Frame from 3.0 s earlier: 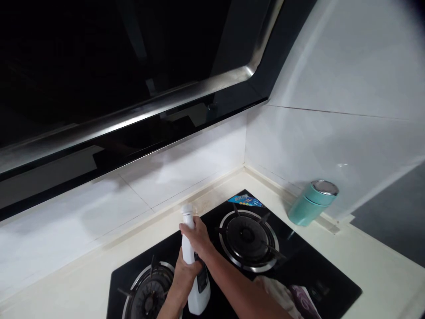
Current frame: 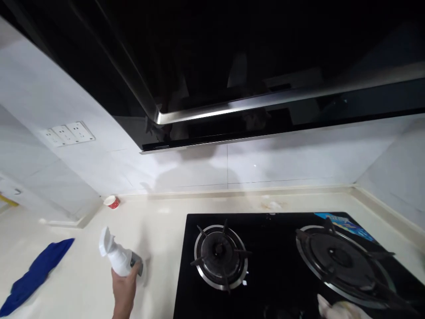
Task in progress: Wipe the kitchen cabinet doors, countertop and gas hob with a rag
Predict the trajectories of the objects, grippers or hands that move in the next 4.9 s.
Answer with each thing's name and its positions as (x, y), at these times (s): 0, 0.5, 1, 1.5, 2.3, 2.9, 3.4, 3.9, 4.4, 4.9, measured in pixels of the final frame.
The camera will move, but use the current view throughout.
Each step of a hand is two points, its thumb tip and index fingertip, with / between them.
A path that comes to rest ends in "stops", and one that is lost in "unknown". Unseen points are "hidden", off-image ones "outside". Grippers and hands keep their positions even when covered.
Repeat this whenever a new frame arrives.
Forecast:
white spray bottle: (122, 258) (129, 223) stops
pale pink rag with purple band: (342, 310) outside (316, 297) (269, 247) (254, 312) outside outside outside outside outside
left hand: (138, 259)/(125, 259) (142, 226)/(133, 224) unknown

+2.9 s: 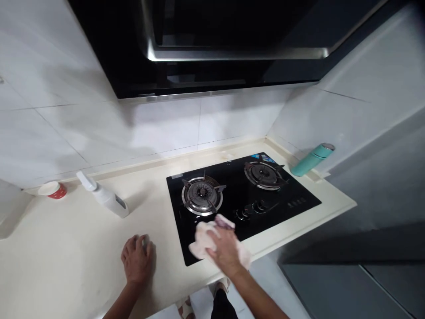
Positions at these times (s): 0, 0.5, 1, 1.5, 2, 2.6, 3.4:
pale pink rag with purple band: (216, 241) (249, 240) (194, 271) (217, 247) (203, 252) (169, 200) (176, 246)
right hand: (208, 250)/(207, 234) (241, 246)/(247, 235) (200, 253)/(194, 240) (206, 242)/(210, 230) (200, 256)/(197, 246) (167, 191)/(167, 187) (176, 252)/(170, 243)

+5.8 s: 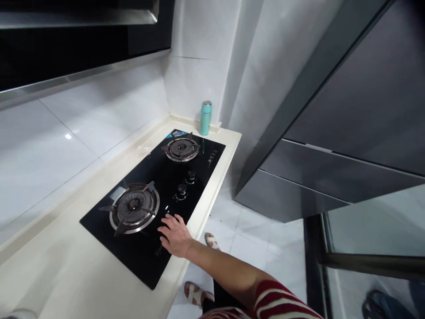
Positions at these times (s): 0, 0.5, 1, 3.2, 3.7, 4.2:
pale pink rag with purple band: hidden hidden (200, 212) (218, 146) (210, 174) (228, 146)
right hand: (160, 239)/(157, 230) (172, 236)/(168, 233) (217, 211)/(212, 209) (207, 141)/(205, 139) (198, 176)/(193, 169) (224, 144)/(225, 141)

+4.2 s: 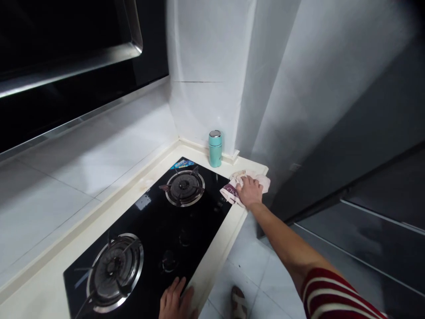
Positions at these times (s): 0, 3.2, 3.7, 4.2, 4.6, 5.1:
pale pink rag with purple band: (246, 187) outside outside outside outside outside
left hand: (186, 306)/(190, 291) outside outside unknown
right hand: (239, 184)/(242, 178) outside outside outside outside outside

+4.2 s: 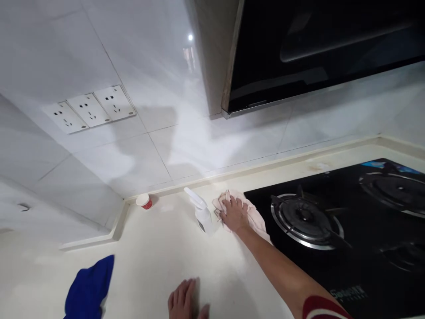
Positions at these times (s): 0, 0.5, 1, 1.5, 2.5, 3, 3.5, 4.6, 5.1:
white spray bottle: (203, 215) (203, 213) (125, 250) (99, 243) stops
pale pink rag with purple band: (239, 214) (243, 242) (238, 237) (248, 257) (164, 246) (184, 223) (201, 204) outside (162, 286)
right hand: (222, 212)/(224, 201) (230, 247)/(229, 234) (229, 249)/(229, 235) (230, 254)/(230, 239) (145, 261)/(145, 242) (252, 275)/(243, 258) (278, 293)/(270, 269) (280, 312)/(282, 288) (279, 308)/(279, 286)

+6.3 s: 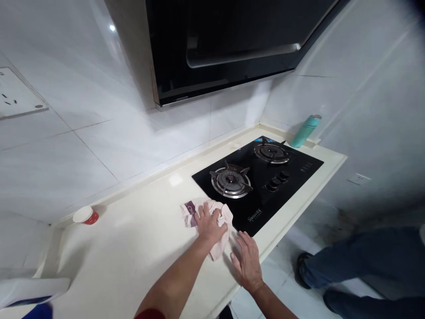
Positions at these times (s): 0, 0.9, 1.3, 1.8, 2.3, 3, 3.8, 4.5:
pale pink rag with purple band: (209, 222) (157, 213) (116, 273) outside outside (185, 230) (237, 254) outside
left hand: (225, 226)/(219, 211) (167, 209)/(163, 202) (127, 266)/(123, 254) outside outside (203, 228)/(197, 215) (257, 281)/(257, 257) outside
right hand: (233, 253)/(235, 238) (233, 257)/(231, 244) (234, 259)/(233, 247) (234, 259)/(235, 248) (232, 256)/(233, 244) (233, 253)/(234, 240) (260, 271)/(259, 261) (214, 268)/(217, 255)

